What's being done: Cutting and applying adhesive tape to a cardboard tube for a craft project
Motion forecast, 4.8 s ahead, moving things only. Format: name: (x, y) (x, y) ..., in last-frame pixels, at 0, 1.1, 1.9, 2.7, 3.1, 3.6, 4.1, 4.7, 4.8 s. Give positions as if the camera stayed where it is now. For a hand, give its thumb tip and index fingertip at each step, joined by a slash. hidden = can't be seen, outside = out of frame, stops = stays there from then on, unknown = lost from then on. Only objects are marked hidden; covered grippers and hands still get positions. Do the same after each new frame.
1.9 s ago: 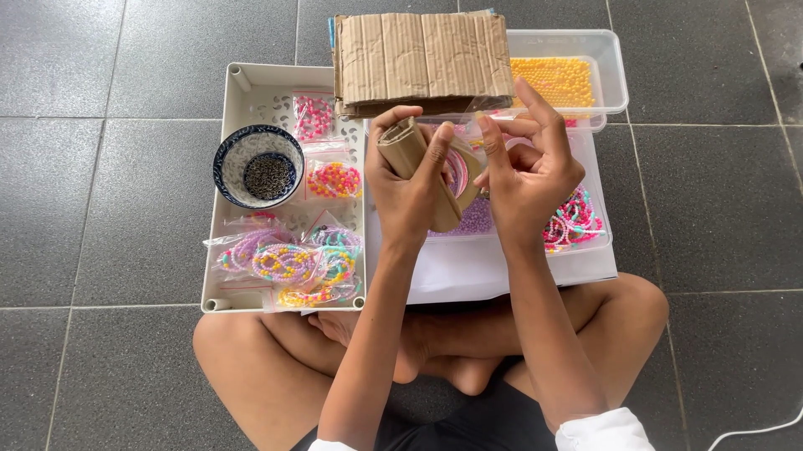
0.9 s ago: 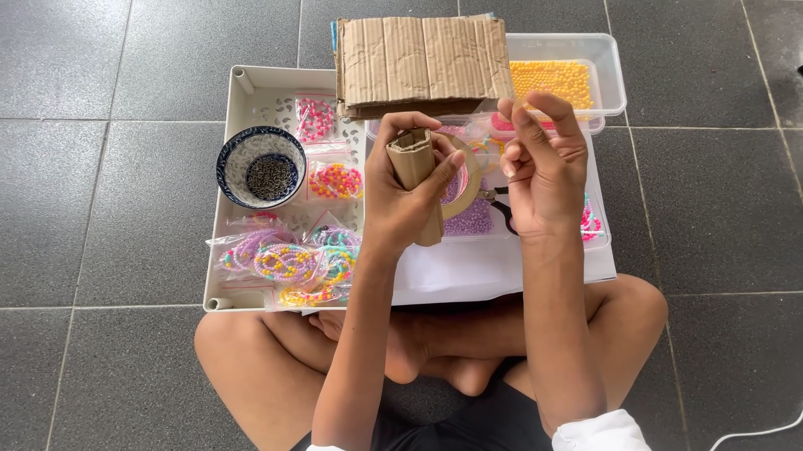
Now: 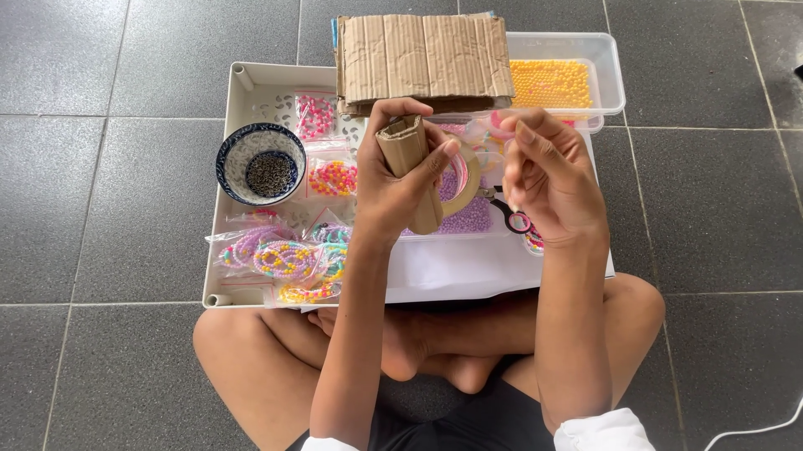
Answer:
rolled cardboard tube: (413, 174) (413, 176) (414, 169) (415, 159) (419, 159) (429, 160) (434, 149) (421, 158) (421, 161)
strip of clear tape: (489, 129) (481, 113) (483, 133) (481, 110) (489, 110) (491, 102) (505, 108) (491, 129) (496, 136)
left hand: (456, 146)/(424, 113) (405, 114)/(392, 120) (387, 135)/(394, 99) (411, 112)/(403, 137) (403, 123)/(395, 130) (412, 155)/(406, 107) (439, 156)/(431, 122) (422, 155)/(421, 125) (419, 153)/(422, 127)
right hand: (526, 132)/(509, 129) (417, 238)/(486, 134) (436, 205)/(480, 154) (438, 186)/(479, 128) (440, 185)/(484, 113) (454, 174)/(491, 111) (463, 172)/(506, 120) (450, 195)/(495, 150) (446, 195)/(495, 151)

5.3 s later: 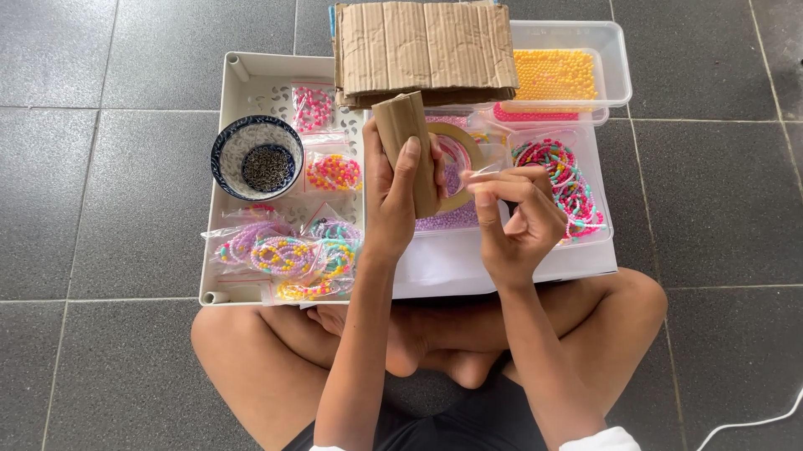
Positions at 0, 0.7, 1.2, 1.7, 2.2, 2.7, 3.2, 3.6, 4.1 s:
strip of clear tape: (478, 165) (441, 161) (438, 160) (439, 158) (441, 161) (444, 167) (448, 165) (450, 168) (444, 172)
right hand: (471, 185)/(467, 183) (433, 198)/(436, 193) (430, 202)/(431, 203) (434, 198)/(433, 200) (429, 202)/(429, 195) (426, 202)/(425, 189) (425, 202)/(428, 181) (436, 207)/(459, 161) (445, 174)/(438, 125)

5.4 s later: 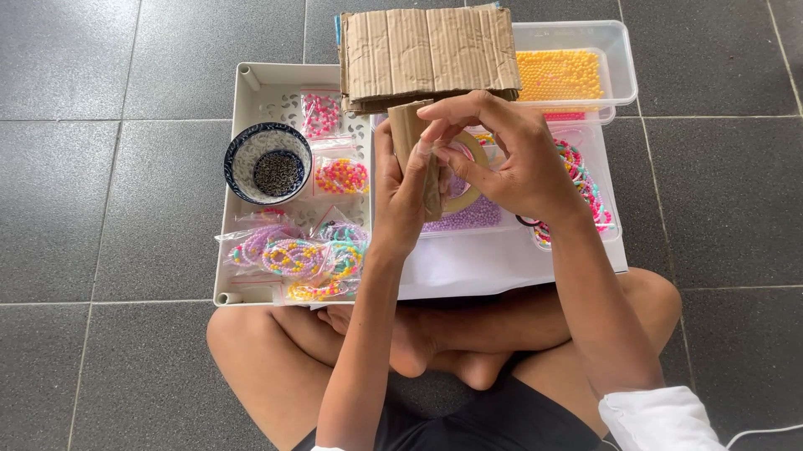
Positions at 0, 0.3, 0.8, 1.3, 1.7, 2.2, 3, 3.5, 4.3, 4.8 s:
rolled cardboard tube: (417, 160) (413, 161) (417, 162) (423, 162) (423, 163) (426, 166) (438, 169) (426, 160) (430, 163) (432, 161)
strip of clear tape: (433, 168) (431, 169) (432, 169) (441, 166) (444, 159) (444, 163) (442, 169) (444, 163) (450, 165) (453, 169)
left hand: (424, 144)/(416, 117) (419, 147)/(409, 116) (411, 143)/(415, 119) (430, 164)/(420, 118) (431, 149)/(422, 120) (436, 146)/(431, 129) (426, 132)/(439, 132) (404, 120)/(415, 132) (413, 126)/(423, 137) (417, 124)/(424, 142)
right hand: (441, 163)/(431, 120) (437, 166)/(434, 117) (429, 159)/(433, 110) (439, 158)/(445, 109) (439, 148)/(454, 100) (442, 139)/(465, 92) (439, 132)/(445, 113) (443, 154)/(466, 121) (455, 159)/(454, 146) (448, 168)/(462, 175)

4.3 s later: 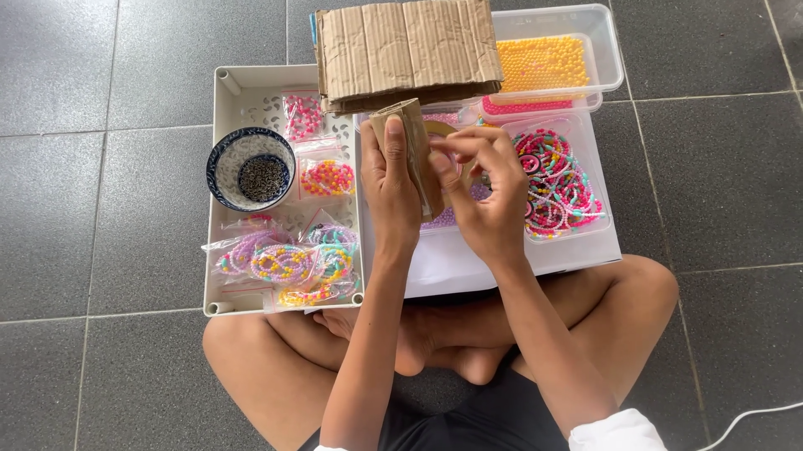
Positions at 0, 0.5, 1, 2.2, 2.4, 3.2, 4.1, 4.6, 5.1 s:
left hand: (389, 123)/(402, 133) (391, 121)/(403, 138) (395, 120)/(406, 137) (411, 120)/(404, 130) (415, 121)/(407, 130) (375, 133)/(410, 133) (379, 126)/(419, 134) (363, 129)/(413, 137) (368, 124)/(417, 131)
right hand: (432, 154)/(431, 142) (427, 164)/(442, 170) (429, 156)/(437, 160) (429, 217)/(420, 206) (435, 209)/(425, 199) (418, 139)/(412, 122) (432, 210)/(413, 171) (426, 155)/(396, 119) (417, 210)/(409, 129)

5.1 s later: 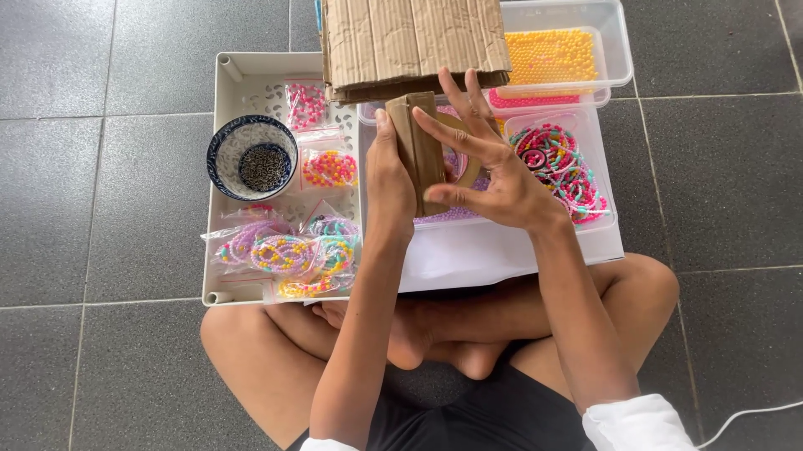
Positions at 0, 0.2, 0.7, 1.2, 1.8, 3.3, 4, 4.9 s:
rolled cardboard tube: (422, 154) (423, 156) (427, 150) (420, 145) (427, 153) (418, 139) (413, 140) (342, 145)
left hand: (377, 116)/(426, 124) (381, 117)/(426, 130) (395, 121)/(402, 100) (375, 114)/(393, 103) (387, 129)/(386, 107) (355, 109)/(374, 98) (351, 116)/(361, 79) (311, 162)/(309, 139)
right hand: (424, 205)/(419, 123) (425, 213)/(421, 124) (443, 154)/(428, 102) (435, 218)/(413, 153) (433, 191)/(423, 167) (421, 188)/(447, 160) (399, 199)/(428, 144) (326, 191)/(334, 148)

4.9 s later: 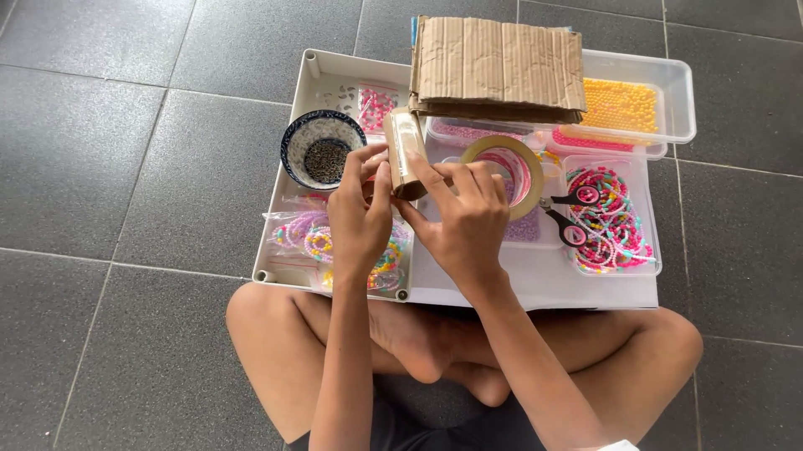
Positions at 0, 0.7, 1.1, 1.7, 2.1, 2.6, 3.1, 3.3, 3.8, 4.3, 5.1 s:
roll of clear packing tape: (501, 178) (501, 178) (501, 178) (501, 178) (501, 178) (501, 178) (500, 177) (504, 177) (580, 169) (578, 173) (588, 180)
small bag of multicolored bead bracelets: (386, 247) (386, 247) (386, 247) (386, 247) (386, 247) (385, 238) (411, 213) (438, 199) (511, 181) (503, 199) (499, 183)
left hand: (387, 165)/(386, 142) (410, 179)/(399, 143) (409, 186)/(391, 136) (392, 185)/(402, 159) (396, 250)/(401, 209) (403, 233)/(400, 206) (422, 189)/(426, 181) (452, 171)/(452, 169) (514, 152)/(496, 144) (500, 232)/(503, 173) (464, 214)/(498, 167)
right hand: (390, 194)/(411, 156) (406, 184)/(406, 158) (424, 189)/(416, 169) (408, 185)/(402, 167) (402, 192)/(398, 184) (433, 200)/(431, 172) (449, 200)/(470, 190) (459, 196)/(480, 186) (535, 175)/(566, 162) (528, 184)/(555, 166) (541, 185)/(569, 168)

